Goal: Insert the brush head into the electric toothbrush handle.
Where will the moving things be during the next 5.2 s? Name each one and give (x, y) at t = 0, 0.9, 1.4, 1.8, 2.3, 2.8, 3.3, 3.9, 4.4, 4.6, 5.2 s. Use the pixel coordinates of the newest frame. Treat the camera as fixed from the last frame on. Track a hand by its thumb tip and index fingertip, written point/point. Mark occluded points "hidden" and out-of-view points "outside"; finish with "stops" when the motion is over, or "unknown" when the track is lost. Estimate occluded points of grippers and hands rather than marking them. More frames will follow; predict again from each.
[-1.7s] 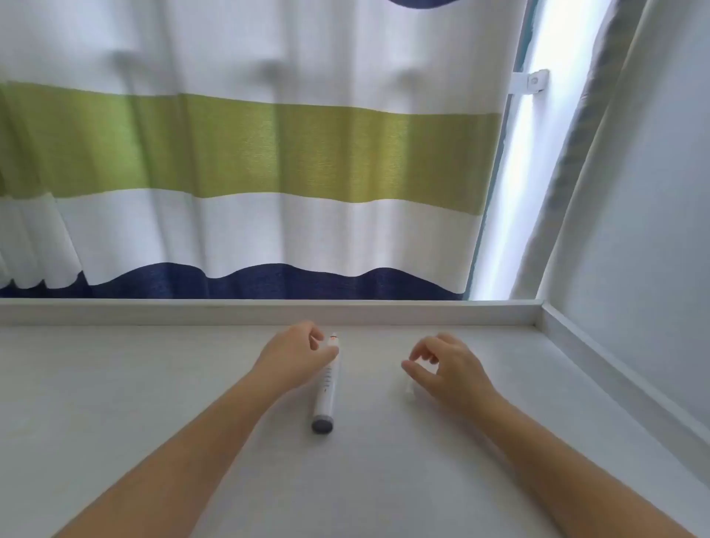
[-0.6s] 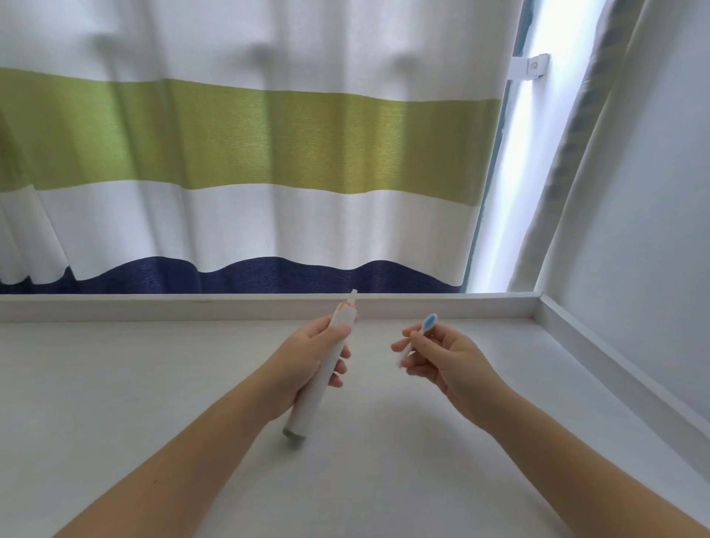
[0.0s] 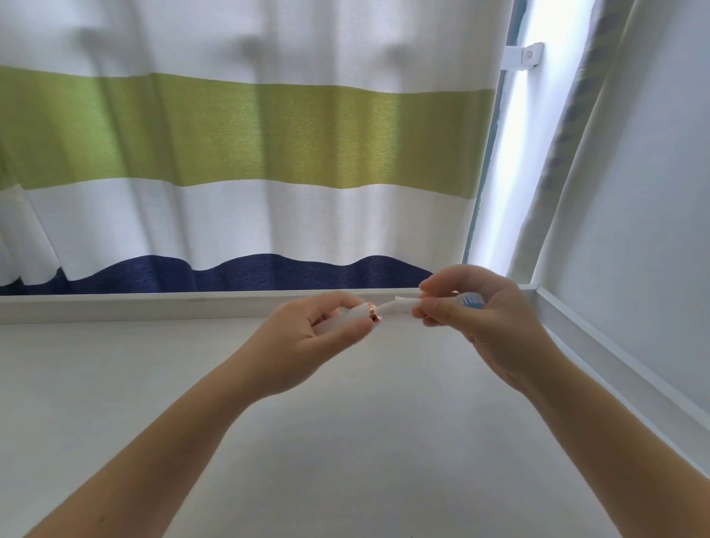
white electric toothbrush handle: (328, 326) (290, 340) (275, 345) (275, 342) (316, 348) (286, 340) (273, 349) (266, 330) (322, 365) (319, 367) (315, 370)
white brush head with blue bristles: (438, 303) (412, 329) (407, 336) (408, 342) (406, 338) (403, 333) (425, 343) (410, 337) (395, 355) (392, 357) (400, 362)
left hand: (372, 317)/(372, 315) (377, 344)/(362, 326) (374, 358)/(338, 339) (373, 359)/(338, 344) (379, 378)/(351, 355) (373, 363)/(339, 346) (364, 373)/(326, 355) (366, 336)/(318, 332) (381, 381)/(342, 382) (375, 389)/(334, 385) (355, 398)/(337, 366)
right hand: (427, 306)/(424, 288) (410, 326)/(393, 317) (404, 339)/(397, 339) (401, 345)/(395, 354) (402, 341)/(389, 340) (399, 332)/(386, 330) (403, 339)/(386, 333) (396, 333)/(381, 345) (396, 355)/(380, 354) (387, 362)/(375, 361) (369, 367)/(362, 362)

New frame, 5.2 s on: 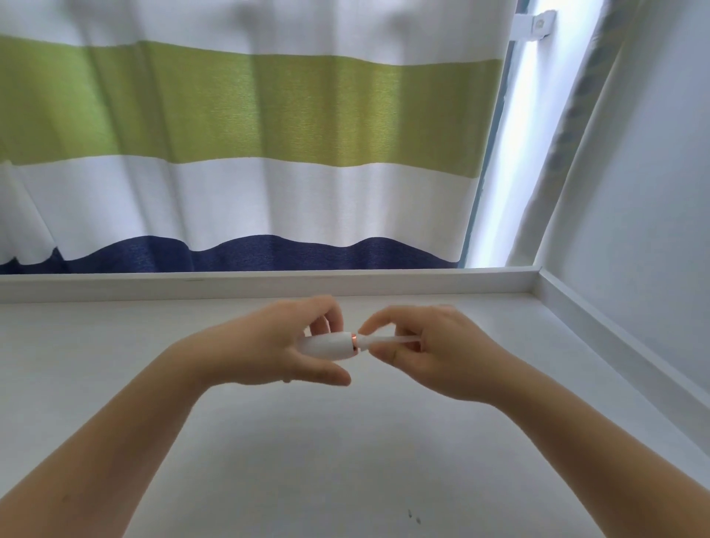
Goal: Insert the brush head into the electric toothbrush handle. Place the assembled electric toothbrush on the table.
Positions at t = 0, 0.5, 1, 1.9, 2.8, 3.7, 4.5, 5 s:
white electric toothbrush handle: (313, 347) (284, 370) (287, 334) (363, 416) (367, 415) (374, 401) (333, 366) (343, 398)
white brush head with blue bristles: (399, 339) (399, 326) (408, 329) (439, 263) (437, 261) (424, 262) (426, 268) (412, 276)
left hand: (354, 375)/(335, 344) (357, 332)/(361, 360) (366, 343)/(361, 327) (403, 309)/(447, 354) (397, 302)/(438, 335) (415, 322)/(422, 335) (393, 299)/(394, 328) (374, 300)/(420, 351)
right hand: (368, 344)/(361, 340) (382, 328)/(376, 323) (382, 326)/(389, 335) (437, 254)/(422, 259) (435, 255)/(414, 259) (427, 262)/(408, 266) (420, 268)/(394, 282) (408, 284)/(387, 286)

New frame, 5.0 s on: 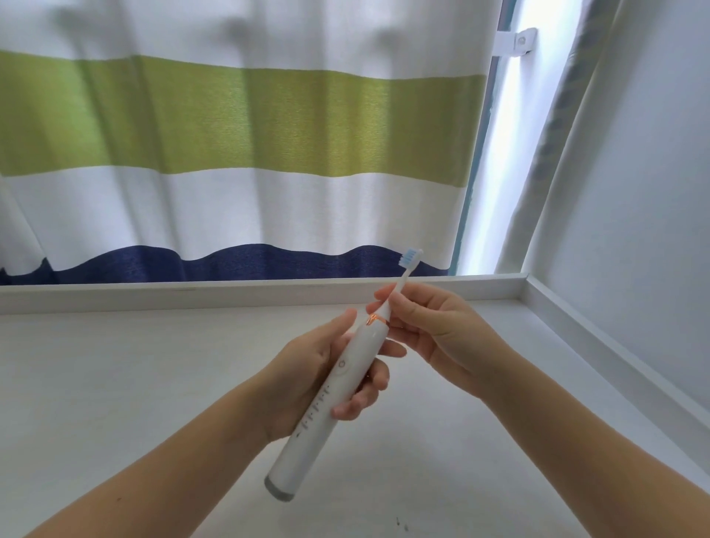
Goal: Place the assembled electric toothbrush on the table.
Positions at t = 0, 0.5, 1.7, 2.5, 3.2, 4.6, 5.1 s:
white electric toothbrush handle: (330, 406) (368, 377) (358, 384) (352, 382) (358, 384) (372, 381) (361, 376)
white brush head with blue bristles: (397, 285) (423, 263) (383, 259) (367, 260) (371, 265) (358, 277) (350, 290)
left hand: (360, 309)/(406, 359) (364, 344)/(393, 333) (357, 320)/(391, 351) (349, 315)/(381, 348) (355, 320)/(385, 356) (371, 334)/(377, 339) (357, 335)/(360, 343)
right hand: (394, 293)/(373, 295) (421, 273)/(401, 265) (383, 209)/(379, 224) (356, 256)/(350, 259) (369, 222)/(366, 238) (356, 296)/(351, 301) (347, 304)/(350, 312)

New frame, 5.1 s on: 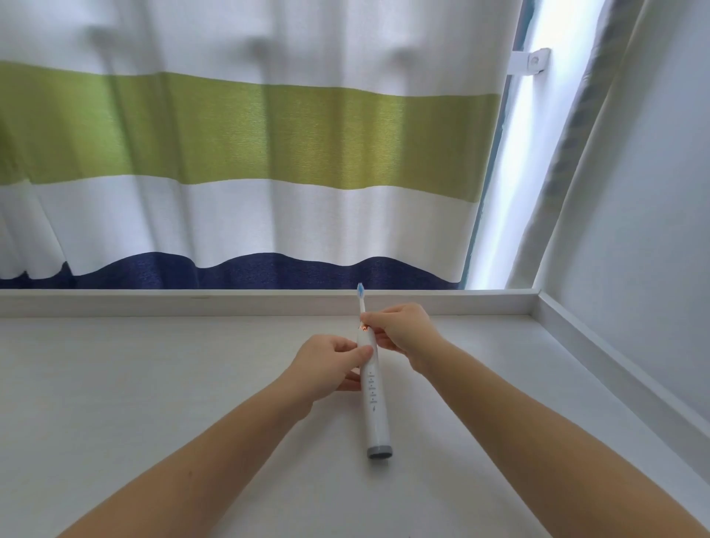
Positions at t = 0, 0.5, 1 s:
white brush head with blue bristles: (363, 303) (360, 324) (364, 325)
left hand: (369, 348)/(372, 356) (362, 351)/(364, 360) (375, 350)/(363, 341)
right hand: (360, 316)/(362, 324) (363, 335)/(366, 347) (367, 337)/(368, 346)

